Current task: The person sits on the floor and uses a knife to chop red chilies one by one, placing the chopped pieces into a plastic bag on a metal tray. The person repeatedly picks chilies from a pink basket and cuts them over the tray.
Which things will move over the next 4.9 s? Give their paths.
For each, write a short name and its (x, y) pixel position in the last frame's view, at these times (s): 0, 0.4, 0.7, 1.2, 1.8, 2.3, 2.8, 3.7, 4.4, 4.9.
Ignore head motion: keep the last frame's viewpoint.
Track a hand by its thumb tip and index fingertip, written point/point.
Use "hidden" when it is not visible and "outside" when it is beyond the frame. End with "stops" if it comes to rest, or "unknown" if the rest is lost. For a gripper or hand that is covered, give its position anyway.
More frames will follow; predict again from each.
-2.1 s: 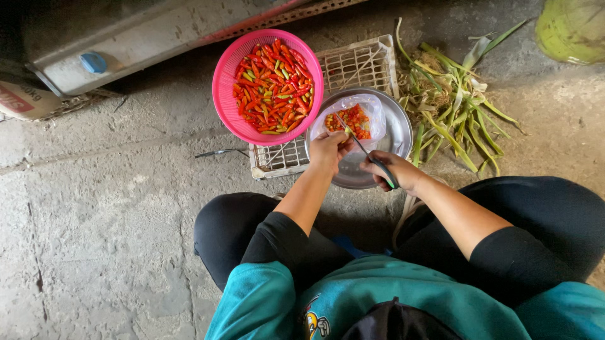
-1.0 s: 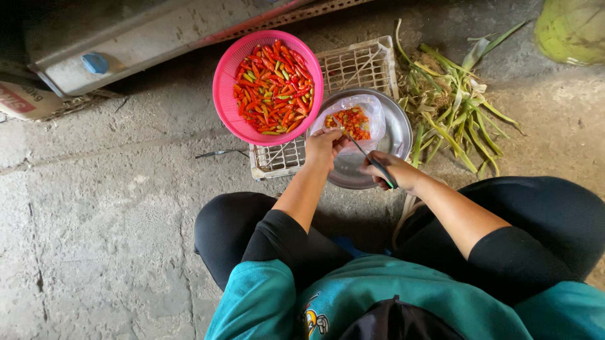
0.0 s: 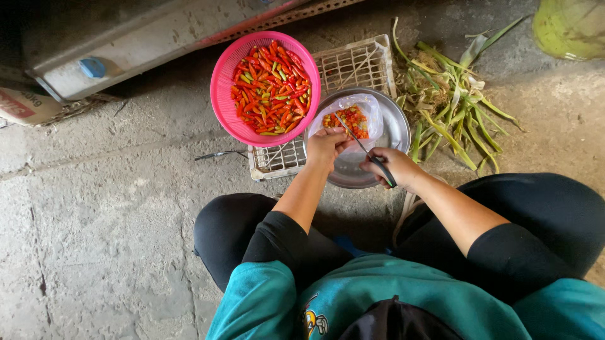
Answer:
small bunch of chilies: hidden hidden hidden hidden (282, 94) (333, 133) (340, 135) stops
left hand: (343, 134)/(339, 132) (343, 129)/(337, 129) (293, 108)/(294, 101) (292, 107)/(294, 101) (289, 96)/(285, 94) (336, 130)/(329, 126) (339, 136)/(334, 130) stops

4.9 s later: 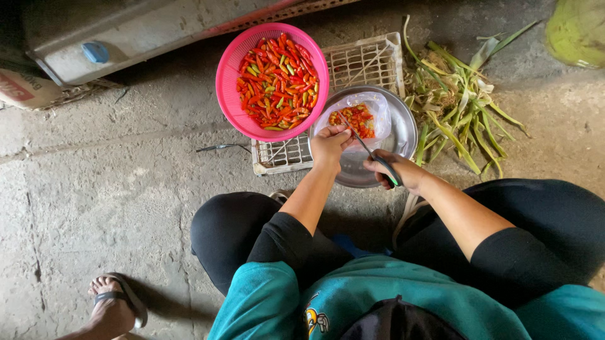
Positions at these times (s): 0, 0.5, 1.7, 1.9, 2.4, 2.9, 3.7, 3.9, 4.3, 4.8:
small bunch of chilies: hidden hidden hidden hidden hidden hidden hidden hidden (292, 86) (339, 127)
left hand: (347, 132)/(344, 129) (342, 129)/(338, 128) (348, 131)/(345, 128) (348, 130)/(344, 128) (347, 131)/(344, 127) (351, 128)/(344, 125) (293, 117)/(296, 110) (296, 106)/(291, 105) (298, 88)/(297, 91) (343, 126)/(338, 120)

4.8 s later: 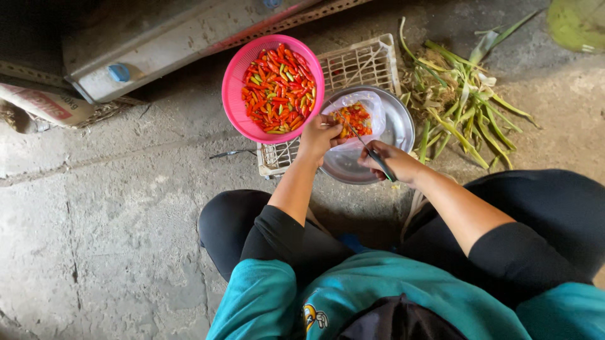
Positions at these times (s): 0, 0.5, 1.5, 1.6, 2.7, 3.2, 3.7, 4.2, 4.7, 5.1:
small bunch of chilies: (336, 127) (343, 132) stops
left hand: (339, 126)/(335, 122) (337, 127)/(339, 124) (343, 136)/(340, 133) (343, 137)/(340, 135) (344, 134)/(341, 132) (343, 133)/(340, 131) (340, 131)/(336, 130) (346, 132)/(344, 131) stops

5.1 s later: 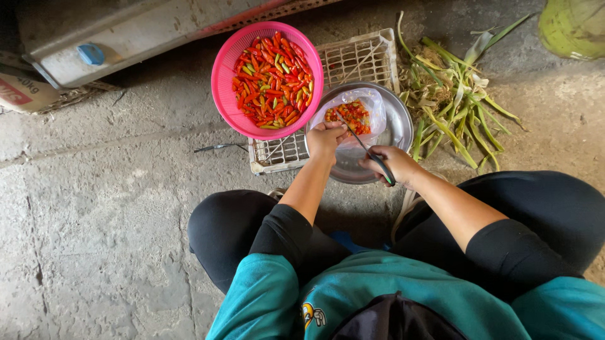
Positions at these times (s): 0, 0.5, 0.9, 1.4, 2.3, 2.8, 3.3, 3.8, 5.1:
small bunch of chilies: hidden hidden hidden hidden (321, 121) (331, 130) (335, 128) (342, 130) (342, 132)
left hand: (343, 127)/(339, 125) (344, 126)/(341, 123) (335, 116)/(332, 118) (272, 102)/(274, 98) (325, 125)/(326, 121) (335, 125)/(325, 122) (333, 129)/(331, 125) (338, 132)/(336, 129) (339, 130)/(338, 127)

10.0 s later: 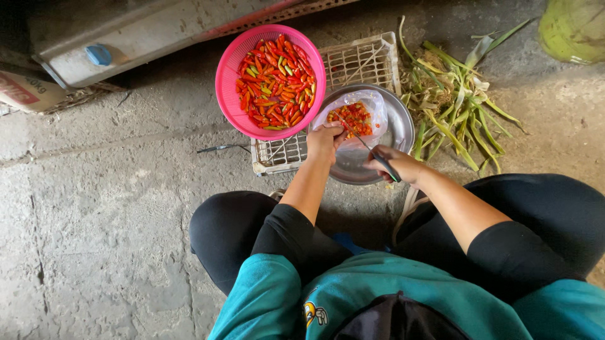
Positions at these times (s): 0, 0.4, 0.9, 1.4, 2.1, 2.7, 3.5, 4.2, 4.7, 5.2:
small bunch of chilies: hidden hidden hidden hidden hidden hidden (330, 127) (342, 139) (344, 134) (342, 132)
left hand: (339, 127)/(336, 124) (344, 128)/(340, 124) (343, 128)/(340, 124) (347, 127)/(342, 124) (266, 106)/(264, 96) (273, 97)/(271, 92) (326, 120)/(331, 114) (341, 134)/(340, 128) stops

